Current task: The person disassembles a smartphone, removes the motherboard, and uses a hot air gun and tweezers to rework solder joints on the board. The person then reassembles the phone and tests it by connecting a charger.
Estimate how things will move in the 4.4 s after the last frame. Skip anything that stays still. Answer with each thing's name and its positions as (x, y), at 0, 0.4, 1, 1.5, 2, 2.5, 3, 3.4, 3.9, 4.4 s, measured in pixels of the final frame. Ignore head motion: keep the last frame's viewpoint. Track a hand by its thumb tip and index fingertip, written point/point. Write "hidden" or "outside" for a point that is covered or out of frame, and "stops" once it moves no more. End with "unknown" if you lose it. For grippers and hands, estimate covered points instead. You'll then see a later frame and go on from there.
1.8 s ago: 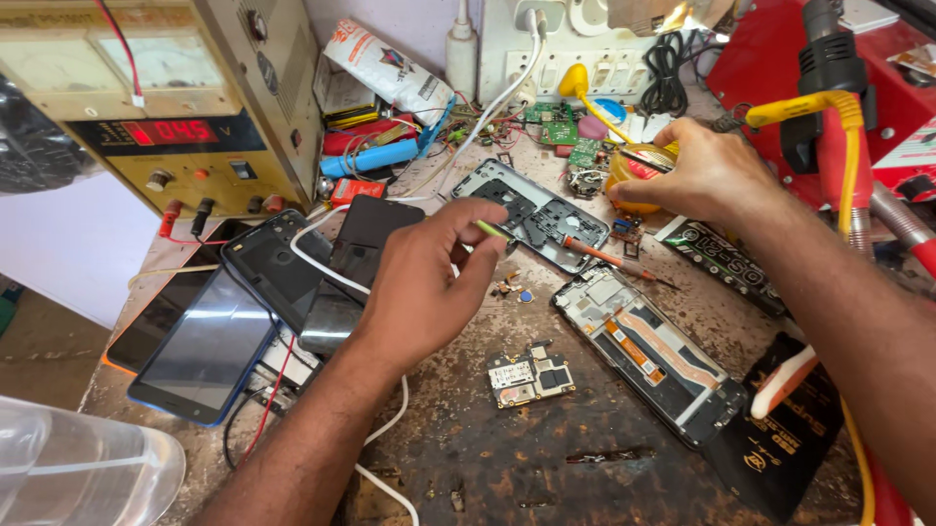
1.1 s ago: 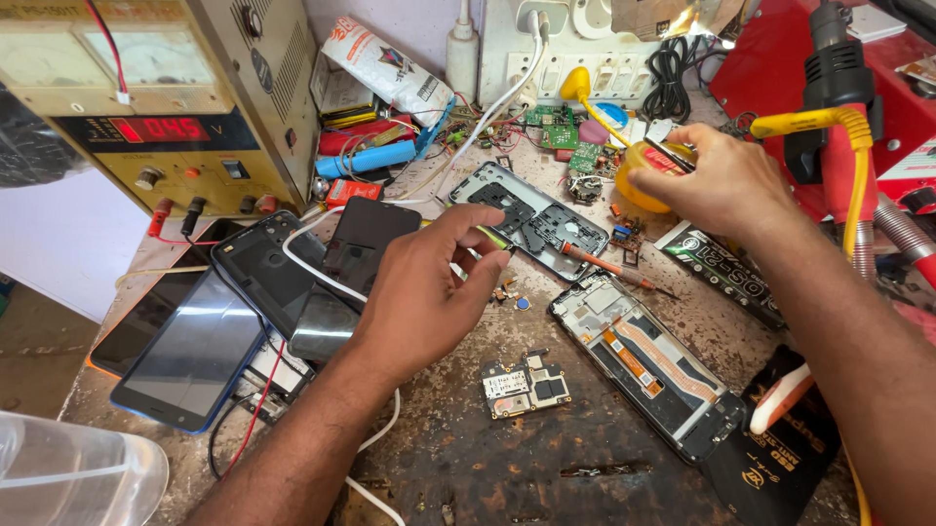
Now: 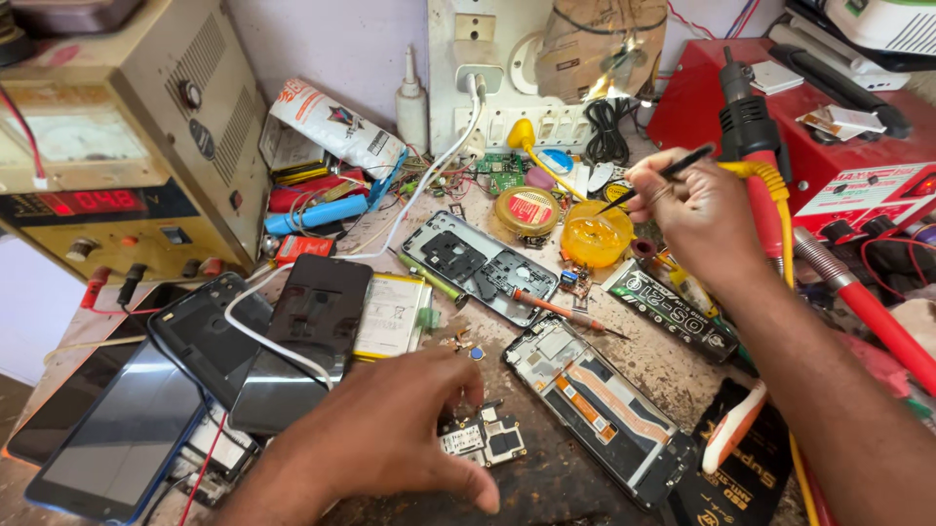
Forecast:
small phone motherboard: (483, 438) (475, 430) (474, 418) (476, 404) (463, 333) (461, 315) (462, 315) (453, 299) (455, 305) (454, 297)
black tweezers: (655, 180) (642, 197) (639, 197) (628, 196) (636, 194) (619, 202) (619, 204) (655, 182) (607, 210) (644, 184)
left hand: (489, 494)/(463, 401) (474, 483)/(459, 398) (474, 467)/(466, 381) (472, 399)/(463, 373) (443, 320)/(450, 307) (441, 329)/(448, 287) (438, 327)/(444, 285) (429, 306)/(435, 271) stops
right hand: (634, 171)/(629, 178) (620, 201)/(628, 197) (623, 194)/(626, 197) (611, 198)/(616, 195) (626, 188)/(626, 190) (603, 206)/(610, 200) (602, 203)/(608, 197) (632, 179)/(635, 184) (592, 213)/(596, 206) (624, 182)/(632, 181)

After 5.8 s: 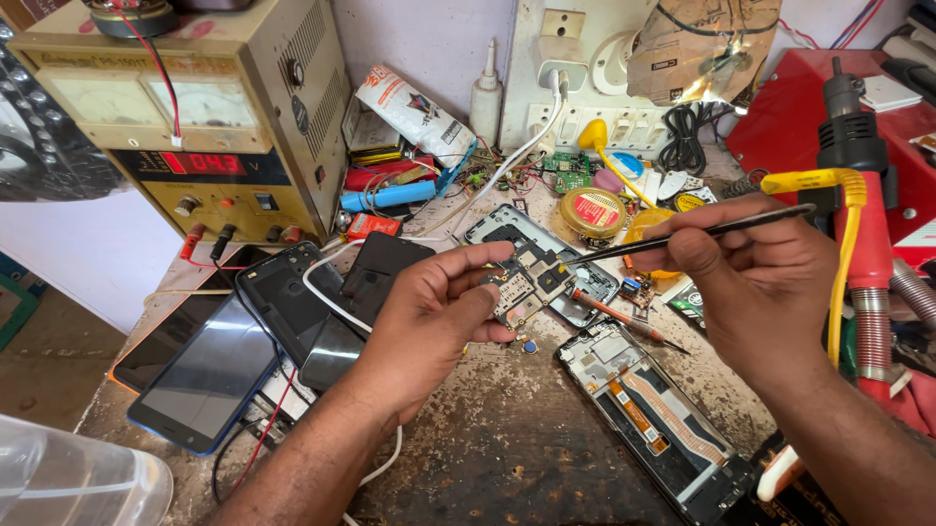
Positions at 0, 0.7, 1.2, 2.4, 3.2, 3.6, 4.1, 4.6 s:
small phone motherboard: (526, 285) (523, 280) (525, 280) (522, 279) (523, 278) (522, 276) (527, 282) (525, 415)
black tweezers: (687, 235) (687, 233) (680, 239) (669, 239) (670, 236) (666, 241) (686, 215) (718, 209)
left hand: (496, 293)/(515, 253) (490, 286)/(507, 247) (493, 289)/(509, 248) (491, 288)/(509, 246) (491, 288)/(509, 244) (489, 285)/(507, 243) (493, 294)/(512, 251) (501, 399)/(536, 385)
right hand: (677, 237)/(677, 229) (681, 237)/(682, 223) (669, 245)/(671, 235) (671, 237)/(665, 224) (681, 234)/(674, 218) (673, 239)/(667, 221) (712, 198)/(696, 201) (700, 208)/(708, 202)

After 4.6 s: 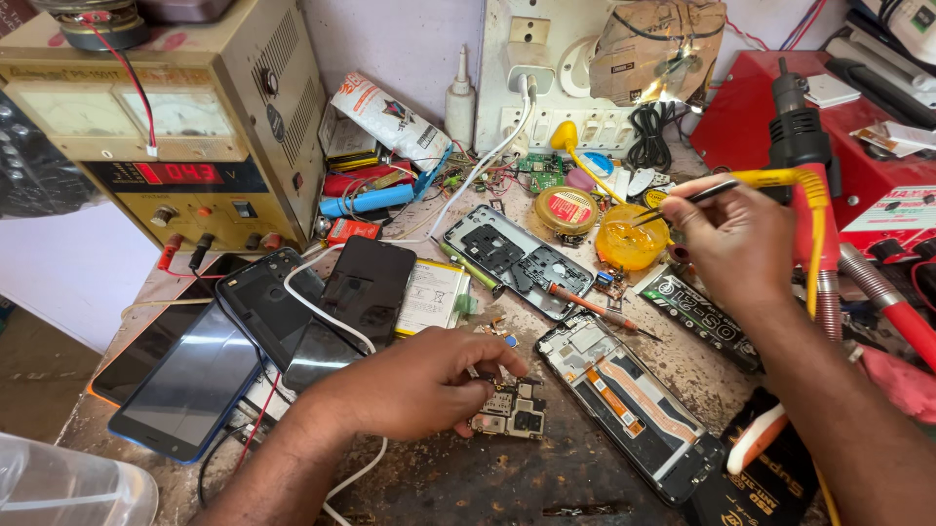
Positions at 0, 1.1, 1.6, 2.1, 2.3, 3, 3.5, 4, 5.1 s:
black tweezers: (684, 203) (690, 202) (709, 208) (744, 178) (753, 173) (705, 187) (501, 255) (472, 239) (490, 262)
round flux jar lid with red label: (566, 209) (572, 210) (572, 208) (628, 212) (637, 227) stops
left hand: (484, 394)/(518, 379) (571, 235)/(547, 182) (570, 234)/(553, 186) (630, 235)/(615, 192) (632, 250)/(627, 197) (630, 247)/(622, 166) (548, 249)/(550, 227) (503, 255)/(506, 253) (506, 260)/(511, 265)
right hand: (668, 203)/(674, 197) (674, 207)/(677, 200) (688, 210)/(694, 202) (723, 172)/(728, 167) (734, 158)/(739, 153) (685, 174)/(696, 167) (785, 201)/(786, 198) (904, 240)/(767, 228) outside

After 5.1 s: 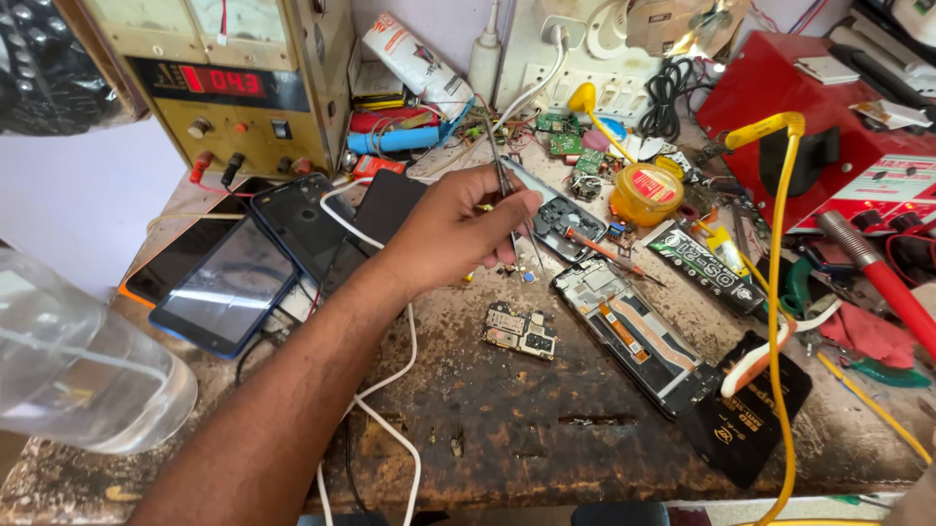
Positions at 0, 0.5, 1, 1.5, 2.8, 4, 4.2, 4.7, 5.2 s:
black tweezers: (512, 205) (517, 220) (518, 226) (504, 258) (508, 273) (513, 275) (512, 275) (517, 284) (515, 282)
red and black hot air gun: hidden (811, 235) (718, 178) (704, 182) (627, 215) (623, 217) (623, 219) (625, 219) (620, 226)
left hand: (529, 202)/(530, 211) (531, 207)/(526, 239) (531, 216)/(534, 244) (514, 266)/(521, 269) (515, 287)/(525, 280) (522, 292)/(530, 287) stops
right hand: outside/(913, 329) (908, 229)/(777, 238) (815, 158)/(731, 117) (779, 148)/(758, 103) (658, 194)/(694, 124) (644, 198)/(675, 124) (646, 198)/(677, 122) (652, 193)/(680, 122) (642, 198)/(667, 124)

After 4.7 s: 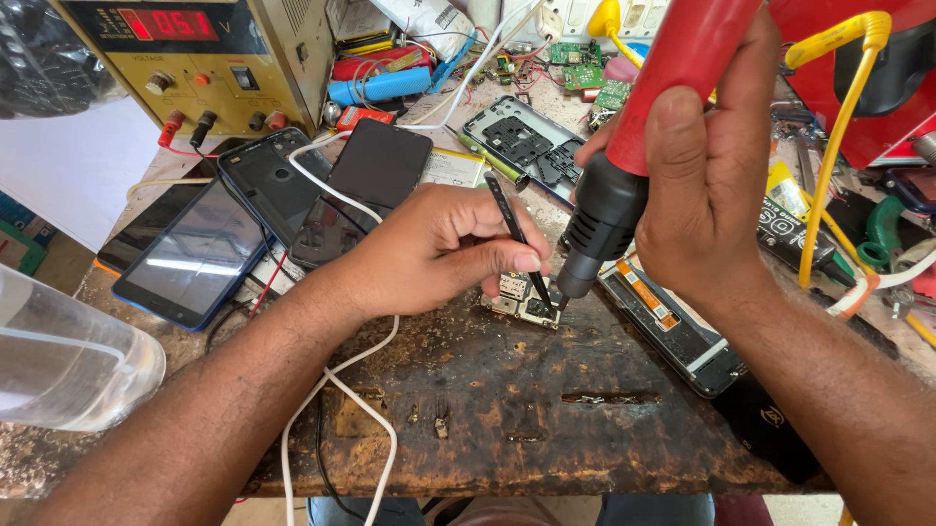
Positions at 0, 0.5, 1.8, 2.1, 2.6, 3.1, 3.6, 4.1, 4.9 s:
black tweezers: (519, 241) (517, 239) (512, 238) (505, 232) (500, 228) (504, 232) (504, 230) (504, 229) (510, 234)
red and black hot air gun: (639, 149) (632, 158) (638, 155) (633, 152) (619, 162) (616, 167) (620, 160) (613, 161) (637, 145)
left hand: (528, 256)/(544, 252) (524, 255)/(538, 249) (521, 255)/(536, 248) (512, 242)/(528, 237) (507, 242)/(521, 236) (511, 247)/(526, 240) (513, 245)/(529, 240) (512, 247)/(525, 241) (520, 248)/(533, 242)
right hand: (674, 109)/(716, 12) (661, 117)/(698, 17) (674, 105)/(711, 24) (671, 114)/(712, 23) (647, 126)/(685, 38) (635, 127)/(669, 37) (646, 110)/(690, 21) (642, 121)/(687, 26) (672, 100)/(718, 18)

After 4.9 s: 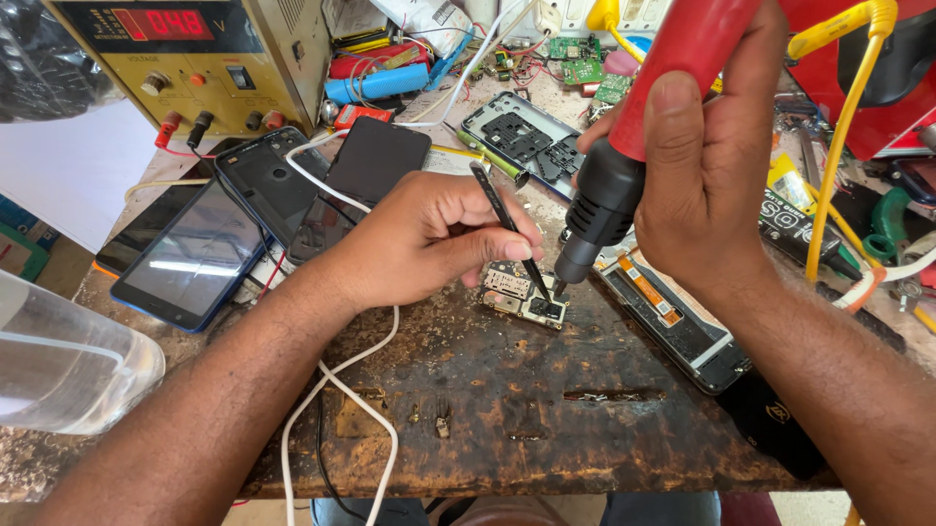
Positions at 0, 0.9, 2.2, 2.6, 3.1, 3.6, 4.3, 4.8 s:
red and black hot air gun: (638, 139) (638, 141) (615, 158) (614, 158) (616, 155) (618, 150) (628, 144) (629, 142)
left hand: (521, 245)/(533, 239) (522, 245)/(532, 239) (508, 245)/(518, 238) (505, 237)/(515, 230) (501, 242)/(515, 236) (505, 242)/(518, 237) (515, 245)/(529, 239) (516, 239)/(526, 234)
right hand: (673, 92)/(718, 8) (674, 99)/(718, 8) (642, 121)/(676, 30) (640, 120)/(681, 29) (644, 117)/(689, 26) (651, 115)/(694, 22) (658, 104)/(704, 11) (661, 95)/(708, 6)

